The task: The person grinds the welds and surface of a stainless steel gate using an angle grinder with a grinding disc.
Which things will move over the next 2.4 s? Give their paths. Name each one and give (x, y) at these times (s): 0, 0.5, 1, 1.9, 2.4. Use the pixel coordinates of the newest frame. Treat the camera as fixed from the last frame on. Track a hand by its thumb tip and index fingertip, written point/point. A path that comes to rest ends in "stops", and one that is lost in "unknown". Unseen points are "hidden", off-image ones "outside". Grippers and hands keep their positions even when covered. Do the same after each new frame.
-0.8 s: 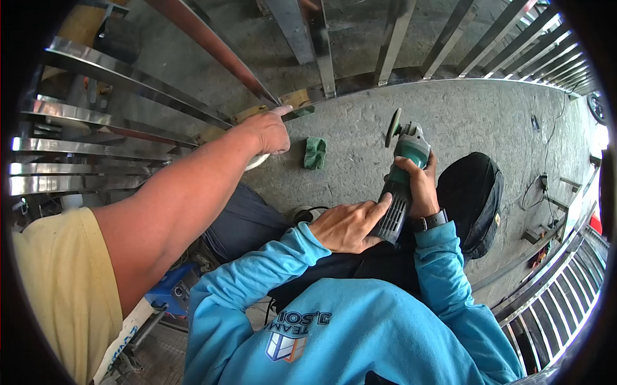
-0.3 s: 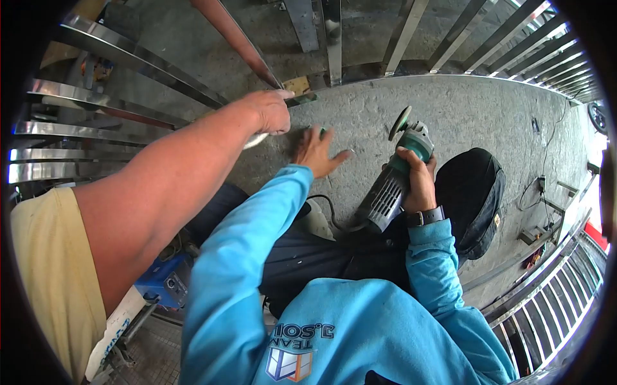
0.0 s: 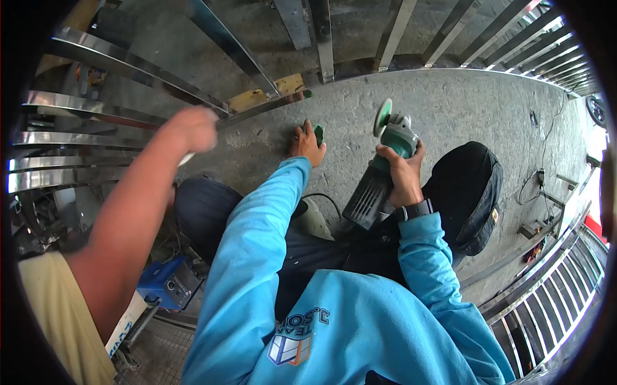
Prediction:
green and black angle grinder: (383, 168) (369, 166) (372, 165) (355, 149) (349, 147)
green polishing compound block: (314, 137) (327, 115) (315, 127) (299, 144) (299, 144)
left hand: (325, 142)/(306, 122) (330, 115)/(321, 109) (313, 113)/(282, 85) (357, 166)/(349, 139) (348, 169)/(338, 141)
right hand: (379, 149)/(408, 140) (358, 151)/(390, 128) (363, 150)/(400, 134) (360, 139)/(356, 141) (345, 144)/(357, 147)

